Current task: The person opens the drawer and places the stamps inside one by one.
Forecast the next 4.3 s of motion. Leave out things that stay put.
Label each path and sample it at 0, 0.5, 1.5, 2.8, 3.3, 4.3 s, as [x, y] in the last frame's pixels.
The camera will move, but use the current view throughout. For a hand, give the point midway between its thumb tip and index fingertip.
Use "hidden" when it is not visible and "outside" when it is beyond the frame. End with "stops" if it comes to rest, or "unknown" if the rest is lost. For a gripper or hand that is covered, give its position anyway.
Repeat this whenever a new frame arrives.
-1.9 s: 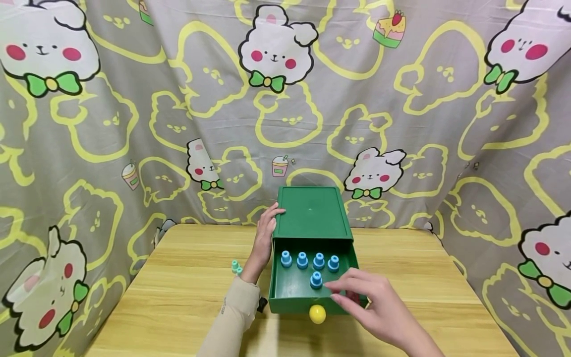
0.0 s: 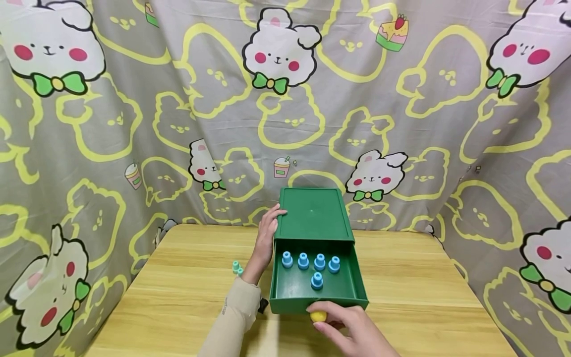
green drawer with yellow knob: [318, 290] [318, 287] [316, 276] [312, 263] [312, 259] [312, 256]
right hand: [311, 322] [312, 317] [311, 302] [309, 276] [309, 270] [309, 266]

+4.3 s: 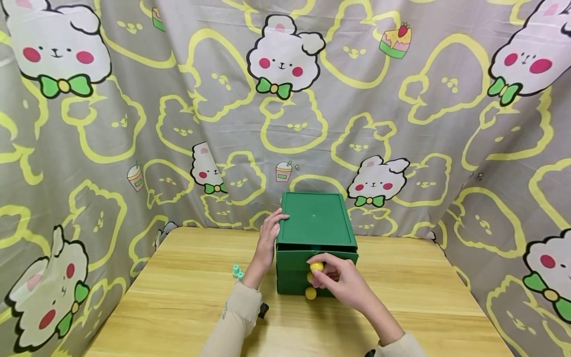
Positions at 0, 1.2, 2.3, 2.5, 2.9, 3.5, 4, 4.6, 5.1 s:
right hand: [311, 271] [310, 268] [310, 264] [310, 265] [310, 264] [310, 265] [309, 262] [311, 264] [318, 284]

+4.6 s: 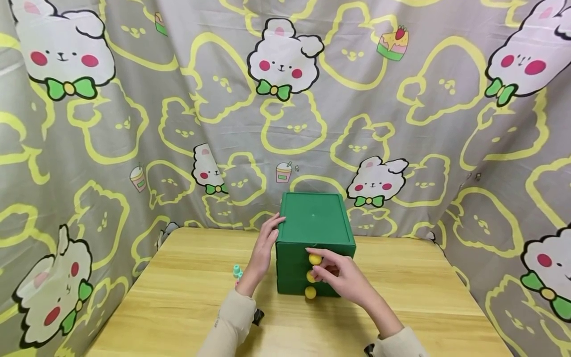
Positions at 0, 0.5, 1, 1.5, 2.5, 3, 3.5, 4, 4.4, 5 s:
right hand: [310, 262] [317, 283] [312, 281] [308, 278] [308, 283] [308, 287] [308, 288] [309, 291] stops

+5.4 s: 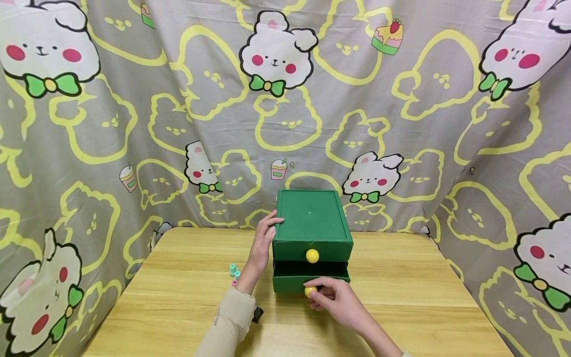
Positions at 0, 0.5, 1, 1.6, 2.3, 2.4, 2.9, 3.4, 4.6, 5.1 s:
green drawer with yellow knob: [310, 278] [311, 278] [311, 280] [311, 283] [313, 288] [313, 289] [314, 293] [314, 296] stops
left hand: [279, 226] [279, 226] [279, 226] [279, 226] [278, 225] [279, 225] [278, 225] [278, 225] [266, 242] [233, 250]
right hand: [307, 294] [307, 294] [307, 298] [307, 305] [308, 314] [309, 316] [309, 324] [310, 333] [311, 338] [312, 338]

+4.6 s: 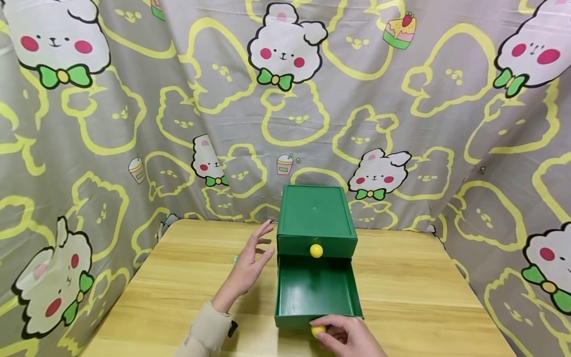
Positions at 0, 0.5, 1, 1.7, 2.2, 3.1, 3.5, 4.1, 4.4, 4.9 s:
pink stamp: [239, 277] [239, 277] [239, 277] [239, 277] [240, 278] [238, 280] [236, 270] [251, 262] [262, 263] [283, 271]
left hand: [271, 236] [238, 244] [235, 263] [234, 274] [240, 278] [239, 281] [237, 271] [253, 262] [265, 262] [287, 269]

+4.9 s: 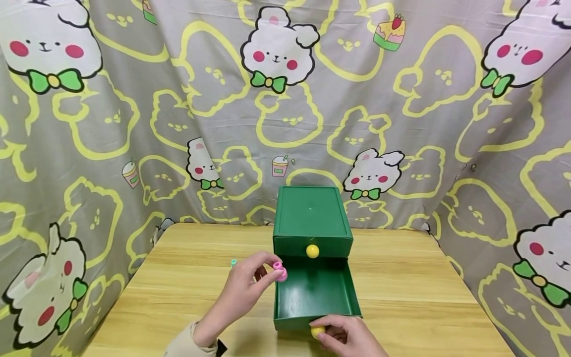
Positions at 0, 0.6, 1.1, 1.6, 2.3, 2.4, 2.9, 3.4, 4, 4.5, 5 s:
pink stamp: [279, 271] [300, 276] [303, 278] [302, 277] [301, 278] [301, 278] [303, 281] stops
left hand: [283, 270] [304, 279] [308, 282] stops

